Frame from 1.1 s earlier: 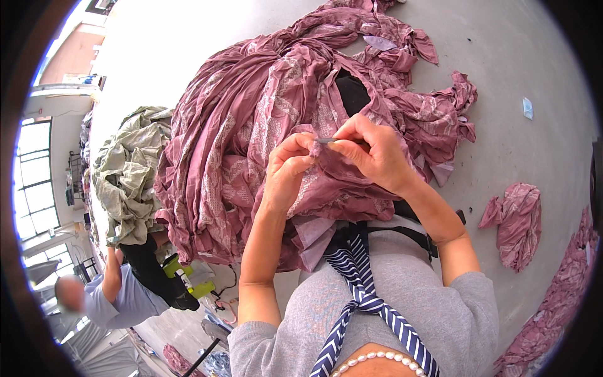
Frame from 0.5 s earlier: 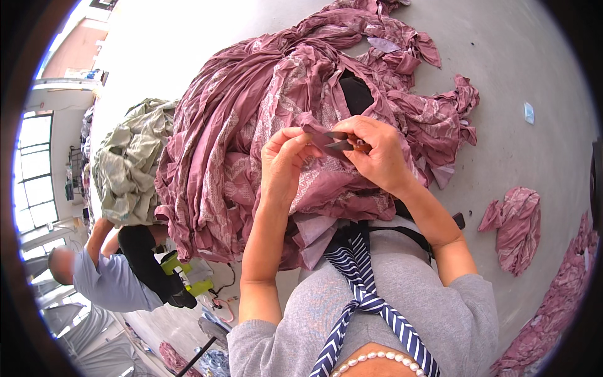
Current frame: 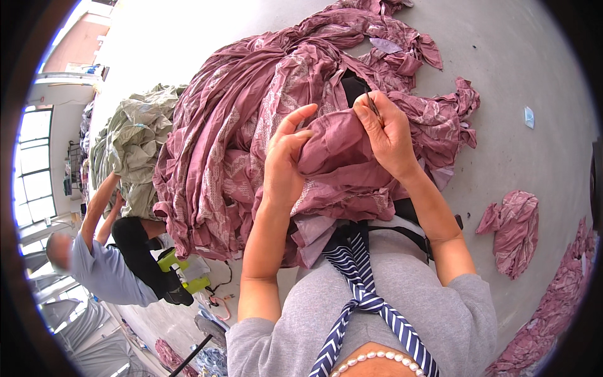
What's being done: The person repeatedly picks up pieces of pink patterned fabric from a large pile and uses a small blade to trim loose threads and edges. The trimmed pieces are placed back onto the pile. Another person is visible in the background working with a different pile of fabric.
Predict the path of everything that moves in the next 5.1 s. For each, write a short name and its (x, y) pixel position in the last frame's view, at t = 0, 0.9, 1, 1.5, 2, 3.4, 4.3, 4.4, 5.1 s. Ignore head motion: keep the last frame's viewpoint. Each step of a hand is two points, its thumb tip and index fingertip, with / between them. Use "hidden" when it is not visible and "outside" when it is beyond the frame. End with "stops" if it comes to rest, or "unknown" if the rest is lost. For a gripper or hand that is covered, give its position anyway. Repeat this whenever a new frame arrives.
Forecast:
small thread snips: (371, 104) (362, 123) (361, 125) (356, 130) (384, 105) hidden hidden hidden hidden
pink patterned garment: (334, 165) (345, 168) (346, 168) (346, 171) (348, 166) (283, 168) (312, 137) (308, 138) (304, 135)
left hand: (308, 133)/(313, 107) (317, 131)/(325, 126) (319, 132)/(326, 127) (319, 130)/(332, 133) (315, 131)/(326, 132) (132, 213)/(122, 219) (144, 163)/(146, 151) (136, 170)/(138, 158) (187, 154)/(176, 146)
right hand: (356, 106)/(361, 113) (361, 128)/(367, 116) (359, 130)/(367, 117) (353, 141)/(364, 122) (363, 110)/(364, 94) (426, 133)/(428, 139) (400, 185)/(406, 160) (397, 181)/(404, 157) (396, 160)/(401, 140)

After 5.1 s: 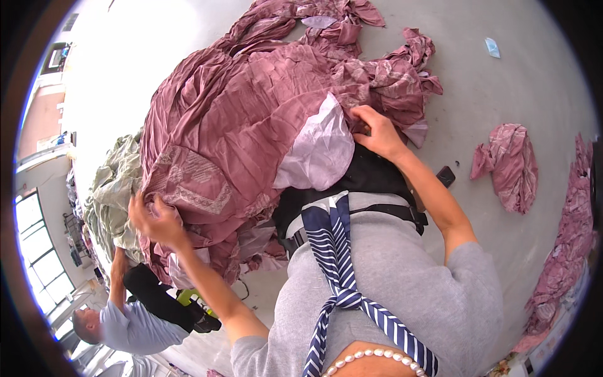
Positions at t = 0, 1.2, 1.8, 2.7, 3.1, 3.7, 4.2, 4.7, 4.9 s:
small thread snips: hidden (350, 179) (360, 119) (333, 145) (317, 149) (310, 162) (321, 111) (263, 79) (280, 82)
pink patterned garment: (254, 141) (260, 144) (250, 144) (247, 150) (246, 152) (246, 146) (242, 157) (243, 144) (243, 144)
left hand: (158, 198)/(147, 194) (288, 147)/(293, 142) (269, 158)/(273, 151) (281, 185)/(281, 179) (284, 185)/(285, 181) (276, 181)/(276, 172) (238, 141)/(243, 137) (255, 135)/(260, 123) (250, 136)/(256, 124)
right hand: (355, 134)/(353, 113) (351, 161)/(340, 153) (338, 138)/(339, 130) (326, 152)/(333, 139) (314, 159)/(323, 141) (308, 165)/(299, 147) (297, 117)/(297, 95) (254, 96)/(263, 89) (270, 95)/(279, 76)

